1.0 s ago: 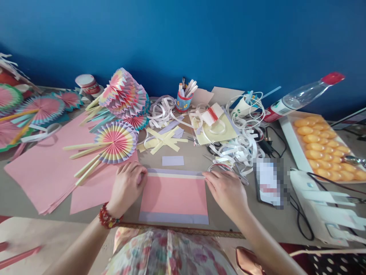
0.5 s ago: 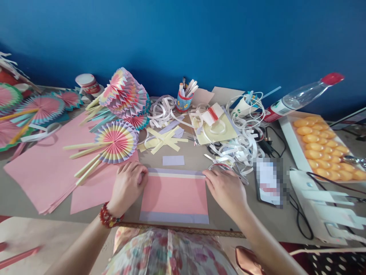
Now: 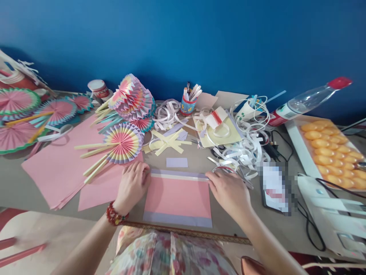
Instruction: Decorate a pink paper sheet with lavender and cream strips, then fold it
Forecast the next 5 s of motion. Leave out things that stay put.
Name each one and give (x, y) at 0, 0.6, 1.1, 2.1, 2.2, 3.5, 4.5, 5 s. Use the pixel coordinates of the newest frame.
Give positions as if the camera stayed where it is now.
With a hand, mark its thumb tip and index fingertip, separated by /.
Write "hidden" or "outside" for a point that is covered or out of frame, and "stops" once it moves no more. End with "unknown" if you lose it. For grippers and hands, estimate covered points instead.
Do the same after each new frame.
thin roll of double-sided tape: (226, 176) (226, 177) (227, 177) (241, 185) (243, 186) (227, 204) (234, 200) (233, 199)
white tape backing strip: (178, 177) (176, 177) (178, 176) (182, 167) stops
white tape backing strip: hidden hidden hidden hidden hidden (198, 195) (185, 200) (184, 201)
left hand: (147, 173)/(148, 171) (196, 191)/(202, 187) (196, 192)/(204, 189) (195, 194)/(204, 190) (195, 192)/(204, 188) (176, 182)/(170, 188) (148, 191)/(149, 196) (147, 193)/(148, 198)
right hand: (214, 179)/(209, 178) (215, 180)/(210, 180) (216, 181)/(212, 182) (233, 187)/(226, 181) (234, 188)/(228, 181) (228, 205)/(226, 210) (228, 208)/(222, 210) (227, 208)/(221, 211)

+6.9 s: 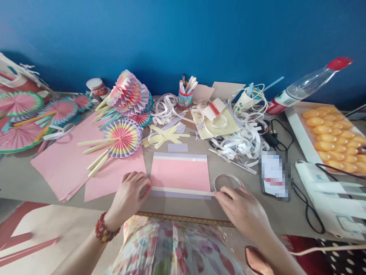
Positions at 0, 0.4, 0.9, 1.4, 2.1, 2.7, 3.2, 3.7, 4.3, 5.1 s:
thin roll of double-sided tape: (229, 185) (228, 183) (228, 184) (229, 185) (228, 185) (228, 185) (228, 186) (240, 190) (240, 177) (225, 137)
left hand: (149, 186)/(149, 188) (148, 185)/(149, 188) (148, 185)/(149, 188) (146, 185)/(145, 185) (156, 186)/(161, 185) (199, 206)/(205, 202) (200, 208)/(203, 202) (199, 207)/(203, 203) (199, 207)/(205, 205) (153, 196)/(163, 187)
right hand: (224, 194)/(218, 199) (224, 195)/(219, 200) (223, 195)/(218, 200) (222, 195)/(218, 200) (224, 196)/(218, 199) (222, 194)/(219, 198) (221, 195)/(216, 198) (236, 197)/(230, 195) (238, 188)/(233, 179) (204, 182)/(197, 167)

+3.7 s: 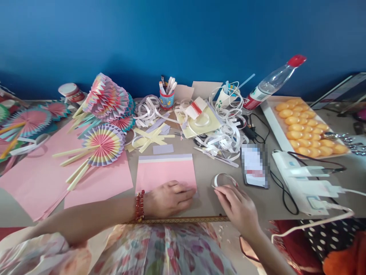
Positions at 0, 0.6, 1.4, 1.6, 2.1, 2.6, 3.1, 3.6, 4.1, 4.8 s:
thin roll of double-sided tape: (225, 184) (224, 171) (208, 135) stops
white tape backing strip: hidden (166, 192) (166, 192) (166, 192) (166, 192) (166, 192) (166, 192) (166, 192) (166, 192) (174, 193)
left hand: (186, 207)/(191, 202) (186, 207)/(191, 203) (138, 202)/(148, 191) (135, 206)/(145, 192) (132, 209)/(141, 198) (138, 188)/(145, 171) (151, 194)/(156, 167) (144, 184)/(145, 162) (147, 187)/(147, 164) (148, 187)/(146, 162)
right hand: (220, 192)/(215, 190) (221, 182)/(216, 175) (189, 181)/(182, 167) (188, 186)/(182, 171) (188, 186)/(184, 172) (185, 184)/(181, 171) (173, 185)/(169, 164) (175, 186)/(169, 165) (179, 187)/(173, 167) (170, 170)/(165, 157)

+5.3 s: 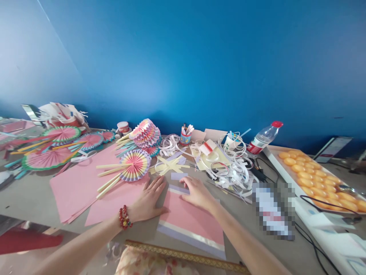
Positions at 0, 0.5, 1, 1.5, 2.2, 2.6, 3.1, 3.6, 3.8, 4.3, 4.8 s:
pink paper sheet with lavender borders: (193, 217) (196, 225) (193, 229) (194, 230) (194, 228) (192, 205) (191, 187) (188, 187) stops
white tape backing strip: (191, 199) (193, 203) (196, 208) (187, 204) (186, 197) (191, 185) (198, 169) (195, 170) stops
white tape backing strip: (190, 235) (192, 242) (182, 249) (185, 251) (190, 248) (192, 220) (189, 200) (187, 200) stops
left hand: (168, 210)/(168, 181) (168, 210)/(170, 183) (173, 200)/(177, 189) (171, 198)/(175, 191) (170, 189)/(172, 191) (170, 178)/(168, 181) (170, 177)/(169, 178) (168, 178)/(168, 180) stops
right hand: (183, 195)/(181, 185) (181, 192)/(180, 187) (181, 191)/(179, 184) (190, 207)/(187, 201) (183, 201)/(180, 193) (180, 179)/(177, 178) (173, 176)/(171, 178) stops

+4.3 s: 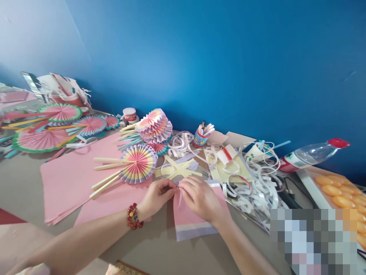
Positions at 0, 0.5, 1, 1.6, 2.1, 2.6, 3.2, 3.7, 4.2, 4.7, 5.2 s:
pink paper sheet with lavender borders: (201, 209) (201, 209) (202, 208) (203, 209) (204, 211) (204, 211) (202, 210) (206, 198) (200, 212) (206, 221) (219, 209)
white tape backing strip: (212, 185) (212, 185) (213, 185) (214, 185) (214, 185) (214, 186) (202, 186) (245, 169) (301, 191) hidden hidden
white tape backing strip: (200, 225) (198, 225) (199, 224) (200, 225) (202, 227) (202, 227) (200, 226) (209, 213) (200, 232) (205, 241) (215, 226)
left hand: (178, 188)/(176, 191) (177, 190)/(176, 192) (177, 191)/(176, 192) (178, 191)/(177, 194) (177, 192)/(177, 195) (177, 192)/(177, 194) (177, 192)/(176, 193) (176, 183)/(172, 186) (177, 186)/(172, 188) (178, 193)/(176, 193) (186, 215)/(179, 214)
right hand: (184, 188)/(179, 191) (182, 188)/(180, 192) (182, 188)/(182, 192) (181, 189)/(182, 194) (184, 190)/(178, 191) (183, 190)/(180, 193) (187, 186)/(185, 190) (273, 163)/(271, 163) (314, 178)/(301, 173) (197, 189)/(188, 174) (218, 176)/(210, 166)

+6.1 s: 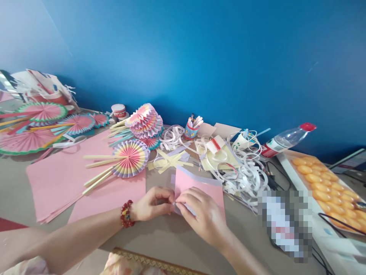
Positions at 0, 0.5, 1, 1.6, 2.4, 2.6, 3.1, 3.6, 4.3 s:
pink paper sheet with lavender borders: (199, 196) (199, 195) (199, 196) (199, 196) (199, 197) (200, 197) (201, 197) (197, 185) (186, 210)
white tape backing strip: (189, 208) (190, 209) (190, 210) (189, 210) (190, 211) (190, 211) (194, 208) (241, 189) (224, 168)
left hand: (177, 207)/(173, 213) (179, 208)/(177, 216) (180, 211)/(178, 215) (180, 211)/(178, 216) (180, 212)/(177, 217) (180, 212)/(175, 217) (178, 211)/(170, 214) (161, 198)/(156, 204) (157, 228)/(149, 246)
right hand: (182, 202)/(178, 207) (183, 205)/(180, 208) (183, 205)/(181, 209) (183, 205)/(182, 209) (184, 206)/(181, 210) (184, 206)/(182, 211) (190, 201)/(190, 206) (272, 182)/(269, 183) (240, 155)/(239, 156)

